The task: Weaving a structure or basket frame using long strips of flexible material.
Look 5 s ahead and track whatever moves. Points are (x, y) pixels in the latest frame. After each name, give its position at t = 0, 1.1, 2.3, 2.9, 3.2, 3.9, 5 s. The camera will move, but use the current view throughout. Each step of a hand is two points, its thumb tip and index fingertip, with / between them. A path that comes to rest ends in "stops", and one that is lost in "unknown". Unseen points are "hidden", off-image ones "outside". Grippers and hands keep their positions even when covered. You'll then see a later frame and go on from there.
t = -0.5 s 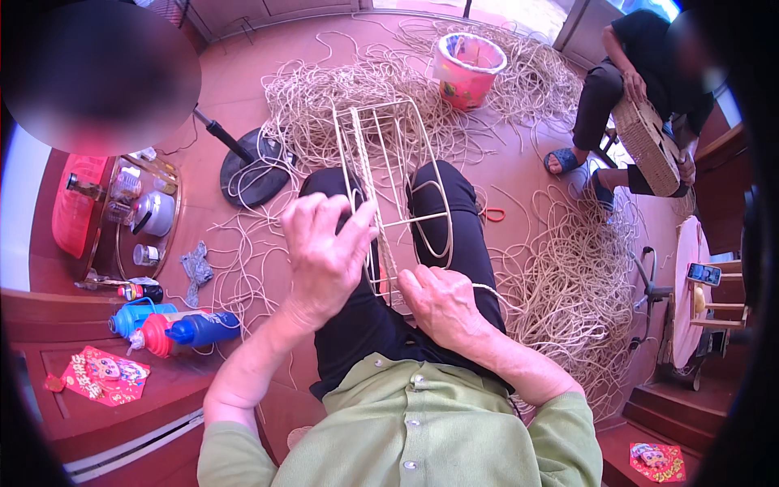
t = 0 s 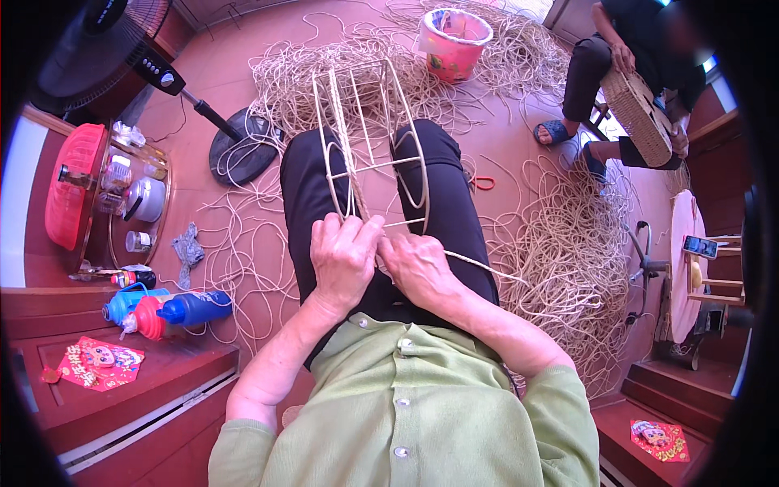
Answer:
wire basket frame: (370, 156) (381, 164) (398, 144) (379, 172) (377, 169) (385, 172) (380, 182)
long beige weaving cord: (455, 256) (500, 214) (488, 189) (454, 304) (447, 306) (439, 329) (414, 340)
left hand: (370, 237)/(378, 222) (373, 232)/(386, 203) (387, 213)/(387, 198) (386, 233)/(389, 221) (378, 237)/(381, 226) (395, 266)/(404, 258) (371, 259)/(376, 234)
right hand: (390, 256)/(391, 247) (416, 233)/(406, 209) (408, 218)/(410, 203) (537, 368)/(535, 370) (553, 391)/(562, 383) (579, 379)/(593, 375) (379, 268)/(373, 283)

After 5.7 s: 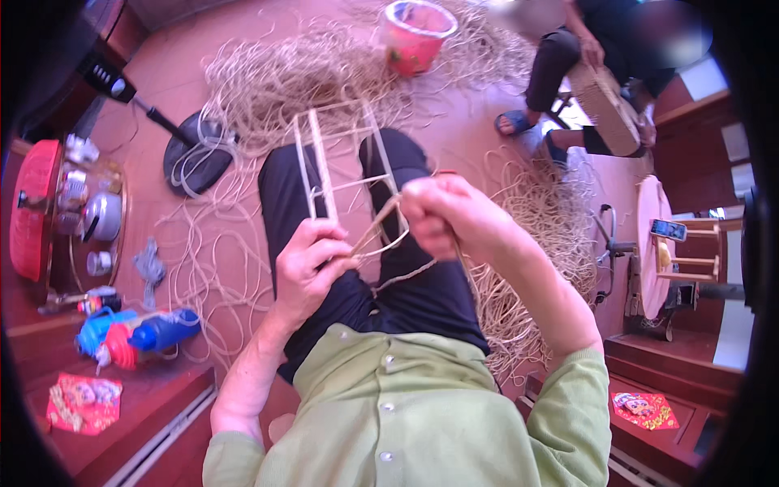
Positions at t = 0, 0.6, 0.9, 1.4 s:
long beige weaving cord: (387, 213) (385, 193) (393, 205) (420, 305)
left hand: (350, 262)/(347, 247) (336, 254)/(338, 244) stops
right hand: (398, 190)/(418, 219) (363, 262)/(360, 246) (336, 274)/(332, 265) (553, 351)/(562, 344)

